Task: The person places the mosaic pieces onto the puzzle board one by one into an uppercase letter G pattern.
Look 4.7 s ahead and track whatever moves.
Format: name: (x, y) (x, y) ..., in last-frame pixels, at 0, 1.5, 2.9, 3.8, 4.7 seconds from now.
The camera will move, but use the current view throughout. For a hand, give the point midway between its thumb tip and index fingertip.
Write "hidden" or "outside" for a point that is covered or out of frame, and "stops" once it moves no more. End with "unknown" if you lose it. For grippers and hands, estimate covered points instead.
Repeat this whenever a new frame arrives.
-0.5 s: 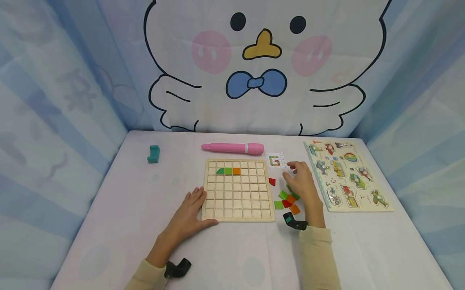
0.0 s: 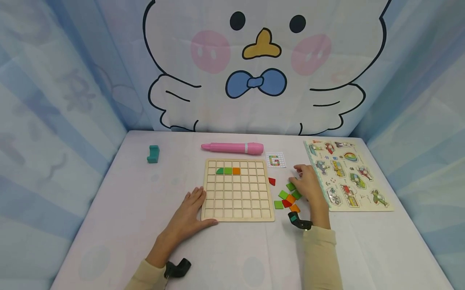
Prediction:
dark green quarter-circle tile: hidden (290, 178) (261, 167) (245, 170) (244, 172)
right hand: (292, 172) (289, 175) (262, 166) (247, 169) (245, 170)

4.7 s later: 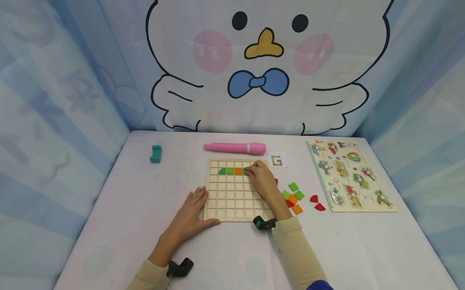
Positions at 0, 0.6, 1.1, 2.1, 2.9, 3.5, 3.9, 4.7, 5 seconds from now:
right hand: (247, 170) (247, 169) (250, 167) (267, 171) (284, 177) (292, 183) (292, 183) (289, 183) (287, 179)

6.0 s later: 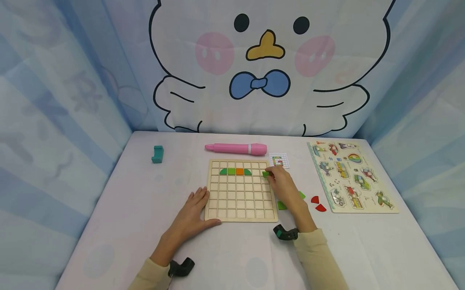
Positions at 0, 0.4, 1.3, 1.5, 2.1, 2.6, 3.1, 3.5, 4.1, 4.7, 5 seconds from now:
light green square tile: (266, 174) (256, 174) (235, 175) (232, 176) (224, 179) stops
right hand: (267, 173) (258, 173) (238, 174) (234, 174) (226, 177) (225, 178) (225, 179) (226, 180) (233, 177) (245, 179) (251, 177)

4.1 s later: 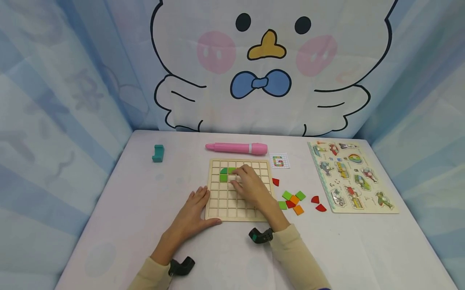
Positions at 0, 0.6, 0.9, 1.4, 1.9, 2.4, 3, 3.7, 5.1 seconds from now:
orange square tile: (294, 200) (294, 200) (294, 200) (294, 200) (294, 200) (294, 200) (294, 199) (294, 198) (285, 186)
right hand: (234, 177) (246, 178) (252, 177) (267, 179) (279, 185) (290, 191) (295, 197) (292, 197) (285, 186)

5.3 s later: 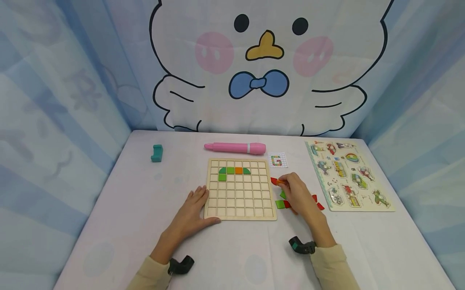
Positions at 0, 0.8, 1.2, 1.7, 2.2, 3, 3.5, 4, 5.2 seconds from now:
orange square tile: (280, 182) (255, 173) (244, 175) (232, 178) (225, 184) stops
right hand: (280, 182) (257, 174) (246, 175) (235, 178) (227, 182) (224, 184) (224, 185) (227, 185) (254, 183)

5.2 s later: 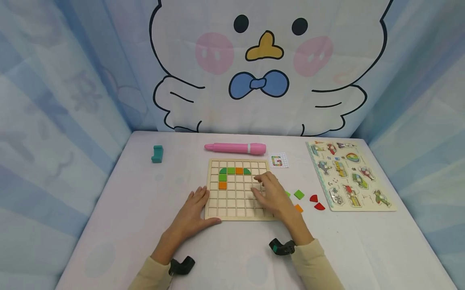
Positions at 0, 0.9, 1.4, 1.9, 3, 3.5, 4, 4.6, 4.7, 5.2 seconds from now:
light green square tile: (288, 194) (288, 194) (288, 194) (286, 193) (275, 184) (263, 184) (252, 184) (238, 186) (237, 187) (229, 190)
right hand: (254, 183) (274, 187) (281, 190) (285, 193) (274, 183) (264, 185) (253, 184) (241, 186) (239, 187) (231, 189)

